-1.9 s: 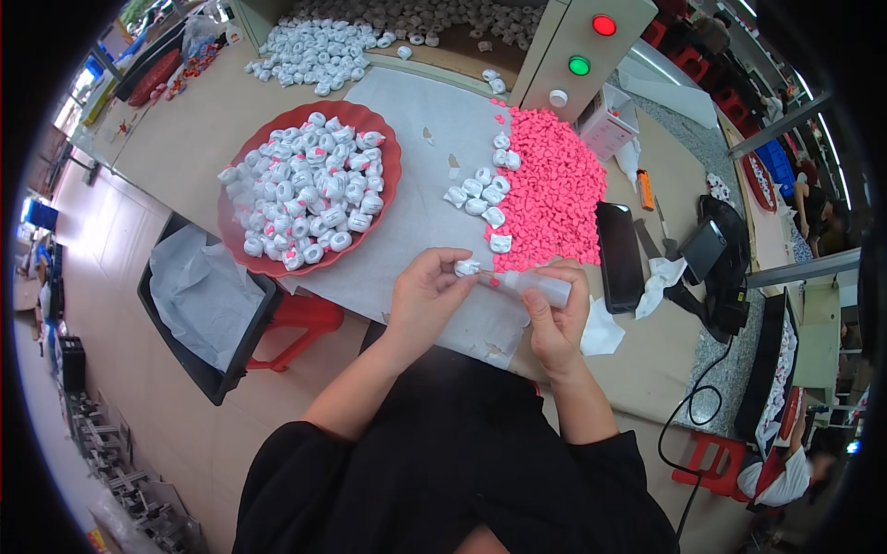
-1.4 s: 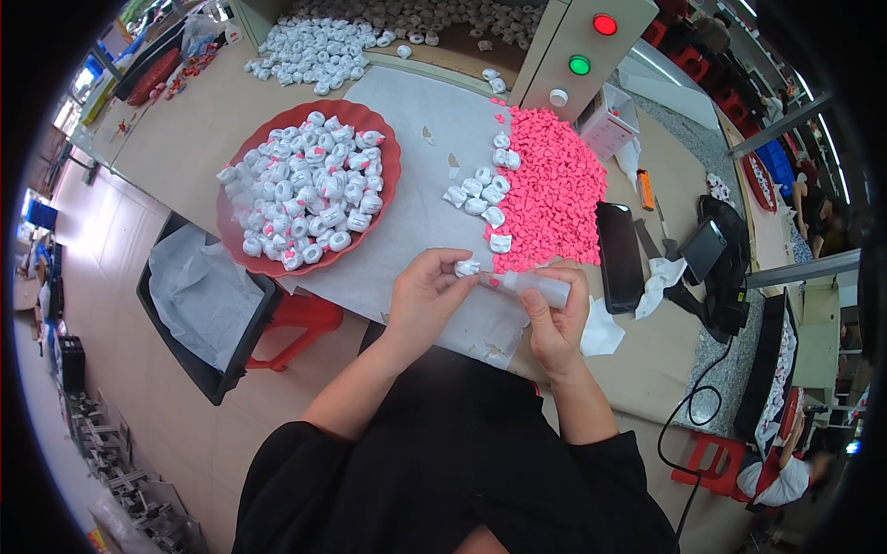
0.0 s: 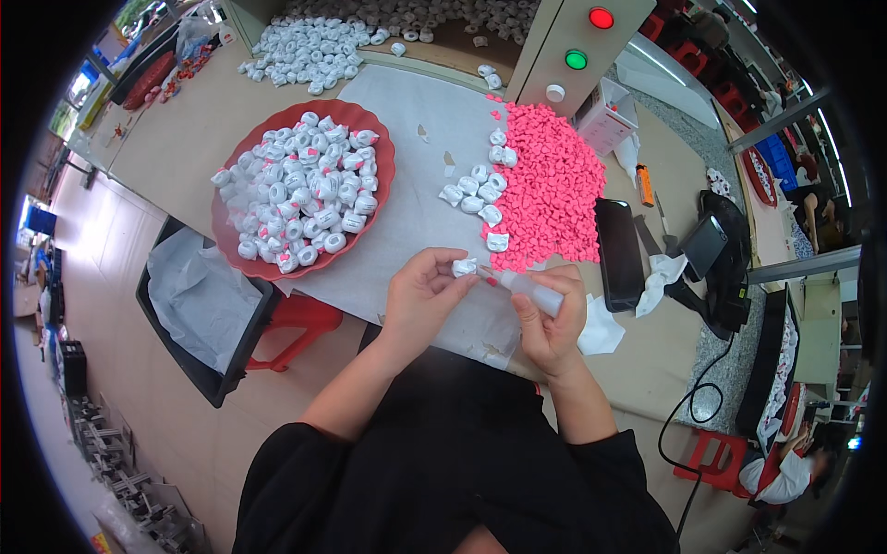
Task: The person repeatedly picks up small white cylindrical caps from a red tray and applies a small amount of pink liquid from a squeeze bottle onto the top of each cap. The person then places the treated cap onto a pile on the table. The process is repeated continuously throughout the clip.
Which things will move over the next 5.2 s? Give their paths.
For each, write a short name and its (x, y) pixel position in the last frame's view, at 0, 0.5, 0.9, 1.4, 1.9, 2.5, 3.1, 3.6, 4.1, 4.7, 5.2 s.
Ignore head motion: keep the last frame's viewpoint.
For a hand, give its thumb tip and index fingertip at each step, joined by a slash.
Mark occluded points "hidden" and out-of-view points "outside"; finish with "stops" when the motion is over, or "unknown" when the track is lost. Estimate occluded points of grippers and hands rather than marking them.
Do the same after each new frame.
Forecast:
translucent squeeze bottle: (532, 291) (533, 291) (531, 290) (555, 266) (514, 288) (535, 273) (530, 288) (527, 286) (518, 298) (513, 300) (531, 281)
small white cap: (464, 266) (462, 266) (463, 267) (429, 243) (424, 245) (440, 254) (478, 280) (475, 279) (471, 279) (471, 276) (479, 272)
tiny pink plastic piece: hidden hidden hidden hidden hidden (489, 268) (483, 287) (484, 280) (477, 282) (476, 279) (484, 266)
left hand: (472, 279)/(466, 256) (469, 278)/(465, 256) (468, 280)/(463, 257) (435, 254)/(429, 233) (430, 257)/(425, 234) (443, 267)/(444, 240) (472, 293)/(482, 269) (473, 292)/(484, 269) (469, 285)/(481, 267) (470, 280)/(480, 265) (469, 265)/(481, 263)
right hand: (514, 295)/(535, 276) (515, 295)/(538, 275) (516, 294)/(535, 278) (544, 278)/(551, 249) (508, 280)/(492, 266) (492, 279)/(495, 269) (488, 289)/(501, 279) (486, 286)/(488, 276) (486, 290)/(486, 282) (486, 286)/(484, 278) (495, 272)/(487, 268)

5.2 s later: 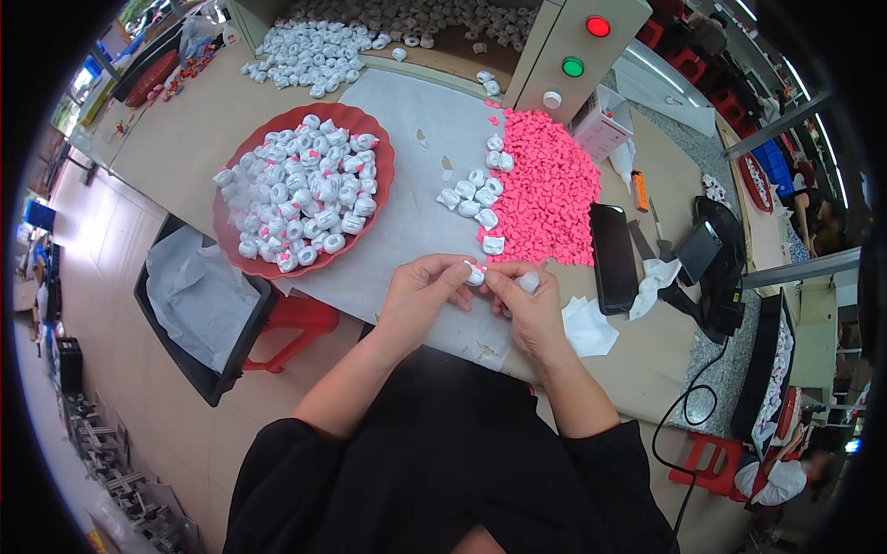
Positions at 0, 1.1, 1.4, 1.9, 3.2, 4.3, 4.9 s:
translucent squeeze bottle: (525, 284) (529, 293) (535, 267) (544, 255) (523, 284) stops
small white cap: (474, 274) (448, 261) hidden hidden hidden hidden hidden
small white cap: (493, 245) (493, 245) (493, 245) (492, 248) (452, 265) stops
tiny pink plastic piece: (480, 269) (457, 263) hidden hidden hidden hidden hidden
left hand: (465, 267)/(476, 265) (432, 264)/(436, 244) (355, 207)/(351, 186) (489, 260)/(492, 237) (457, 280)/(455, 256) stops
right hand: (490, 275)/(482, 270) (492, 285)/(498, 265) (538, 257)/(532, 245) (549, 256)/(551, 235) (509, 288)/(523, 272) (496, 296)/(519, 276) (500, 295)/(523, 275)

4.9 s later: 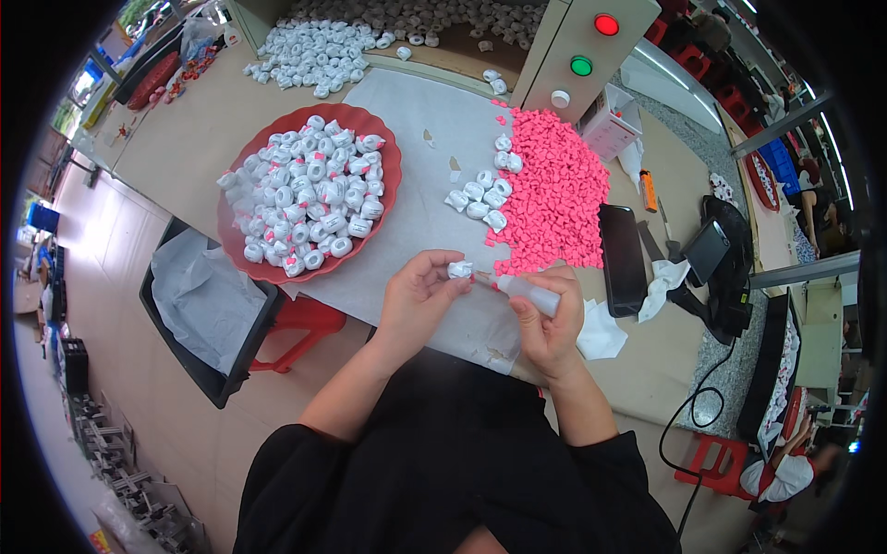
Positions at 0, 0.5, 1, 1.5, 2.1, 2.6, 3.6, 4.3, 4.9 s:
translucent squeeze bottle: (531, 294) (527, 295) (566, 268) (543, 275) (529, 265) (538, 290) (526, 290) (516, 303) (514, 305)
small white cap: (460, 269) (461, 269) (456, 265) (419, 258) (427, 262) (479, 270) stops
tiny pink plastic piece: hidden hidden hidden hidden (483, 268) (493, 284) (483, 283) stops
left hand: (463, 282)/(462, 257) (466, 283)/(465, 258) (460, 279)/(458, 254) (426, 272)/(421, 249) (435, 275)/(432, 253) (477, 279)/(485, 260) stops
right hand: (510, 298)/(534, 278) (508, 299)/(530, 280) (556, 275)/(569, 254) (520, 287)/(518, 266) (489, 279)/(486, 268) (499, 289)/(495, 274) (489, 284)/(488, 272) (487, 292)/(489, 279) (488, 293)/(490, 280)

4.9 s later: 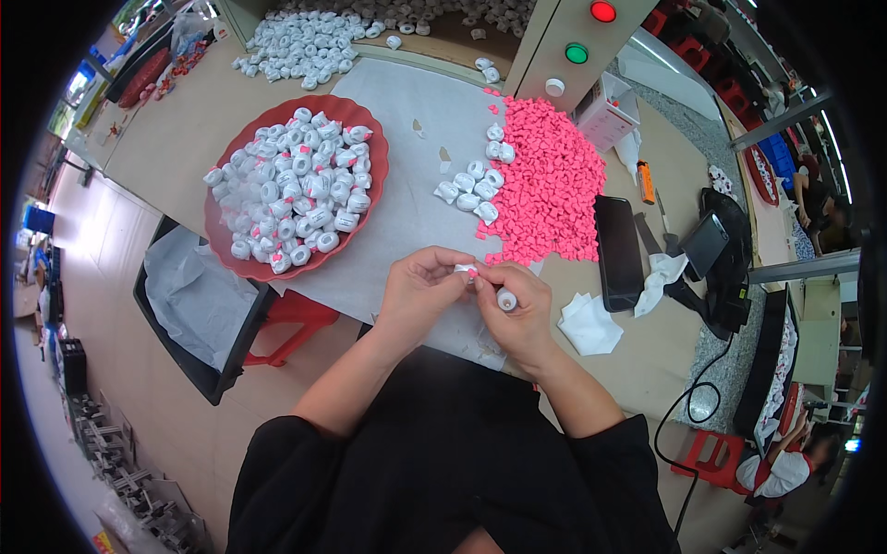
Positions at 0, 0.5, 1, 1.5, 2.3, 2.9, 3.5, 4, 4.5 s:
translucent squeeze bottle: (506, 299) (524, 279) (528, 280) (522, 301) (531, 276) (550, 254) (561, 275) (546, 291) (542, 292)
small white cap: (446, 191) (446, 191) (446, 191) (446, 191) (446, 191) (440, 242) (469, 267) stops
left hand: (464, 275)/(474, 260) (465, 261)/(475, 255) (469, 275)/(477, 258) (471, 283)/(481, 259) (343, 208)/(343, 186) (438, 237)/(453, 224) (478, 281)/(476, 252) (471, 283)/(477, 256) (470, 285)/(478, 256)
right hand: (478, 287)/(480, 274) (491, 269)/(482, 269) (493, 275)/(484, 269) (488, 289)/(485, 270) (513, 264)/(517, 245) (568, 247)/(559, 232) (574, 267)/(568, 257) (533, 293)/(550, 277) (529, 295)/(546, 277)

